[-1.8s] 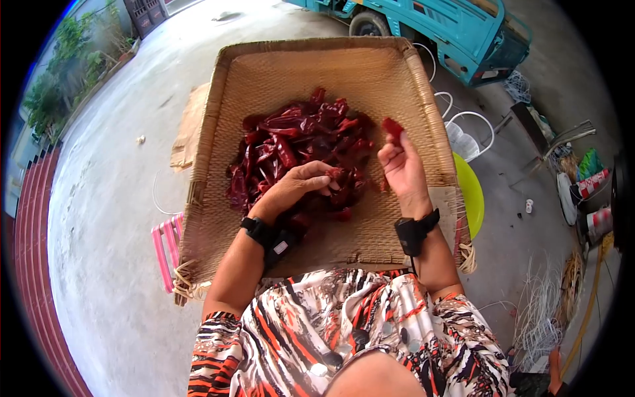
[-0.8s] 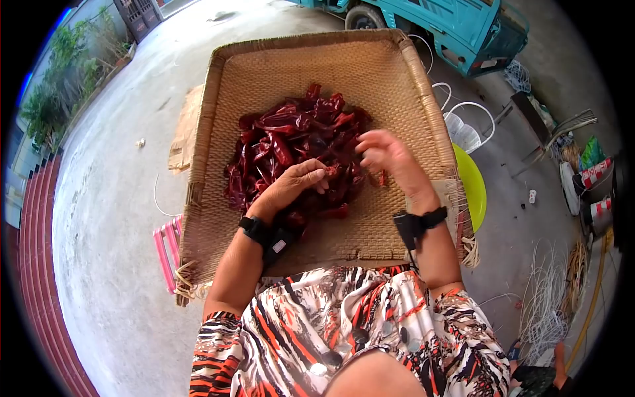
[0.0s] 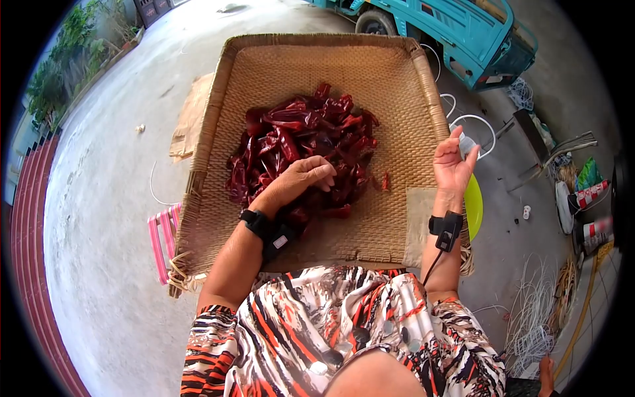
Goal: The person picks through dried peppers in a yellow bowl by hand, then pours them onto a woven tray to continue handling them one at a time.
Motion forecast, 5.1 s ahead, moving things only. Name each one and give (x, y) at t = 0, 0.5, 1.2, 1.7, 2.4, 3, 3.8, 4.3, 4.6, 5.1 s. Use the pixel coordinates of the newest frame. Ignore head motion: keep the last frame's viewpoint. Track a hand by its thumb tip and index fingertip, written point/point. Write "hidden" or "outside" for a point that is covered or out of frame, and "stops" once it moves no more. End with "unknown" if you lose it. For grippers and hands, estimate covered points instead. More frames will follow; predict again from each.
pointed dried red pepper: hidden hidden hidden hidden (364, 147) (364, 147) (364, 147) (371, 142) (374, 139) (349, 155)
left hand: (329, 167)/(332, 176) (329, 167)/(334, 175) (331, 172)/(334, 175) (336, 178)/(335, 181) (307, 143)/(321, 166) (307, 143)/(323, 163) (332, 183)/(334, 173) (328, 162)/(336, 157) (325, 159)/(332, 156) (337, 177)/(338, 173)
right hand: (474, 140)/(461, 129) (382, 179)/(387, 171) (350, 168)/(353, 157) (339, 172)/(339, 170) (441, 130)/(430, 126) (358, 175)/(357, 166) (470, 143)/(456, 130) (363, 160)/(357, 145) (372, 148)/(370, 144) (347, 163)/(344, 159)

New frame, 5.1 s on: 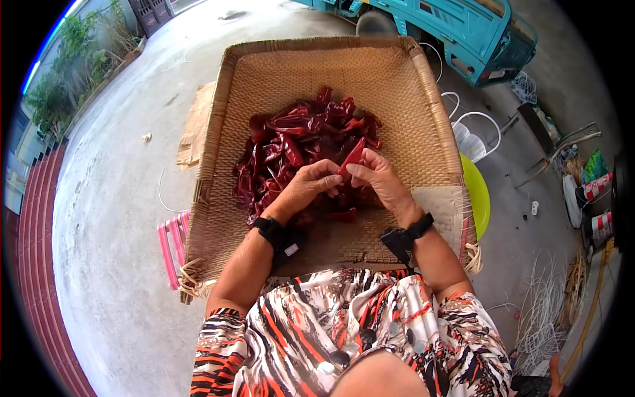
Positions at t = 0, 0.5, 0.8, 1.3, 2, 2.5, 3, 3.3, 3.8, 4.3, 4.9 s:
small dried pepper piece: hidden (346, 176) (343, 177) (455, 125) hidden hidden hidden hidden hidden hidden hidden
curved dried red pepper: hidden hidden hidden hidden (373, 140) (349, 152) (349, 169) (451, 139) hidden hidden hidden
wrinkled dried red pepper: hidden hidden hidden hidden hidden hidden (368, 124) (368, 124) (368, 124) (353, 140) (337, 171)
left hand: (341, 180)/(342, 177) (333, 169)/(340, 168) (335, 173)/(336, 173) (332, 168)/(336, 165) (334, 170)/(338, 167) (337, 172)/(342, 167) (343, 180)/(346, 171) (340, 179)/(344, 174) (340, 177)/(345, 174) (337, 170)/(340, 164) (330, 167)/(337, 171)
right hand: (351, 166)/(347, 163) (472, 136)/(456, 126) (353, 175)/(351, 172) (457, 135)/(446, 128) (374, 148)/(378, 137) (345, 162)/(346, 158) (358, 165)/(356, 167) (457, 136)/(454, 135) (369, 137)/(371, 117) (355, 152)/(356, 135) (347, 176)/(342, 167)

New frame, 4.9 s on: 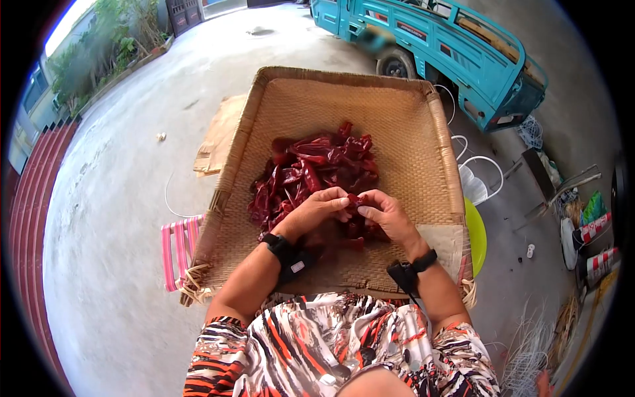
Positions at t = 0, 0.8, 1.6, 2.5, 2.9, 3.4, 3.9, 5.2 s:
wrinkled dried red pepper: (354, 202) (362, 202) (381, 187) hidden hidden hidden hidden hidden
thin dried red pepper: hidden hidden hidden hidden (381, 214) (368, 206) (362, 208) hidden
left hand: (346, 197)/(351, 202) (353, 202)/(354, 204) (354, 210)/(356, 204) (353, 212)/(357, 208) (353, 211)/(357, 207) (356, 213)/(357, 209) (353, 209)/(357, 211) (323, 176)/(323, 168)
right hand: (360, 208)/(357, 199) (371, 194)/(358, 192) (390, 184)/(389, 178) (401, 207)/(400, 201) (381, 214)/(381, 206) (376, 211)/(378, 206) (369, 212)/(370, 206) (355, 193)/(353, 182)

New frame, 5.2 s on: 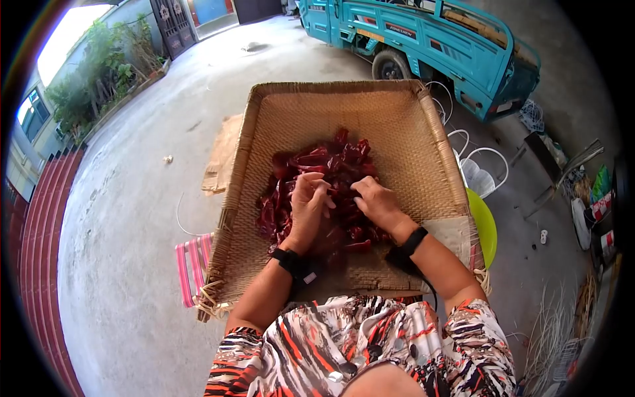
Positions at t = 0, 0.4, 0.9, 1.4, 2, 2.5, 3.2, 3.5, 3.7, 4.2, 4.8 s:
short bright red pepper: hidden (361, 195) (345, 197) (351, 199) hidden hidden hidden hidden hidden hidden hidden
glossy dried red pepper: hidden hidden hidden hidden hidden hidden (353, 222) (365, 218) (359, 216) (375, 194) hidden
left hand: (324, 185)/(323, 177) (328, 191)/(330, 178) (339, 193)/(342, 189) (339, 192)/(342, 194) (340, 217)/(344, 199) (352, 204)/(351, 205) (356, 230)/(355, 221) (357, 215)/(352, 211) (356, 214)/(352, 209) (356, 212)/(354, 203) (352, 223)/(353, 213)
right hand: (358, 198)/(354, 188) (357, 197)/(360, 190) (356, 203)/(355, 196) (365, 206)/(361, 199) (453, 176)/(440, 170) (362, 217)/(360, 218) (412, 185)/(406, 182) (359, 227)/(358, 213) (358, 227)/(355, 215) (380, 200)/(374, 198) (458, 177)/(450, 170)

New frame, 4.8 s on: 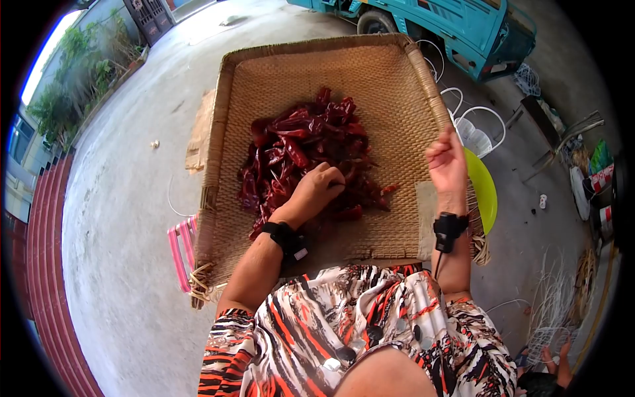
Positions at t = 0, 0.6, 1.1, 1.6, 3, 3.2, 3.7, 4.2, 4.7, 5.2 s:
long dried red pepper: (336, 184) (346, 178) (457, 129) hidden hidden hidden hidden hidden hidden hidden
small red pepper scrap: hidden hidden hidden hidden hidden hidden (367, 184) (404, 147) hidden hidden
left hand: (340, 188)/(341, 177) (335, 167)/(335, 171) (343, 185)/(346, 176) (344, 181)/(347, 175) (346, 195)/(350, 182) (346, 198)/(348, 180) (347, 198)/(348, 188) (348, 190)/(349, 178) (344, 180)/(347, 174) (351, 186)/(350, 178)
right hand: (454, 135)/(445, 128) (351, 187)/(346, 181) (456, 133)/(445, 129) (389, 153)/(384, 142) (373, 176)/(371, 168) (368, 187)/(367, 175) (368, 188)/(370, 180) (412, 145)/(403, 138) (476, 142)/(457, 129) (363, 184)/(360, 181)

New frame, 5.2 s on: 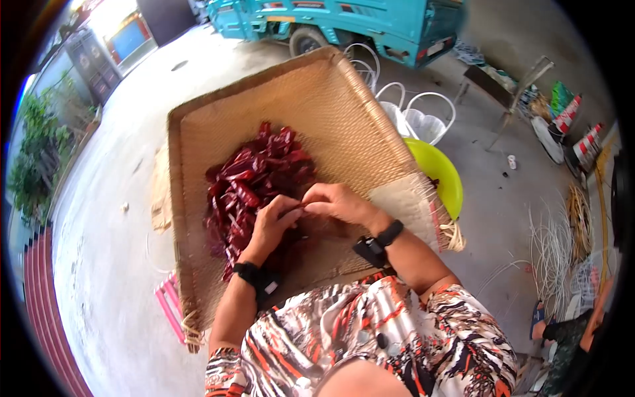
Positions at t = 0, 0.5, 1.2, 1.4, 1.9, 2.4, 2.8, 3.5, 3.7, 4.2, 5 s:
dried red pepper piece: hidden hidden hidden hidden hidden hidden (320, 217) (318, 178) (383, 136) hidden hidden
left hand: (299, 213)/(297, 205) (305, 230)/(307, 212) (293, 210)/(290, 207) (293, 209)/(290, 207) (296, 212)/(296, 207) (295, 212)/(295, 206) (297, 214)/(296, 207) (299, 214)/(297, 209) (299, 215)/(297, 208) (293, 209)/(292, 205) (295, 209)/(296, 205)
right hand: (308, 208)/(306, 205) (414, 133)/(403, 126) (347, 207)/(340, 198) (340, 202)/(337, 197) (422, 132)/(408, 124) (334, 210)/(326, 202) (327, 220)/(325, 214) (323, 181)/(322, 180) (399, 135)/(380, 134) (324, 220)/(314, 203) (368, 144)/(362, 143)

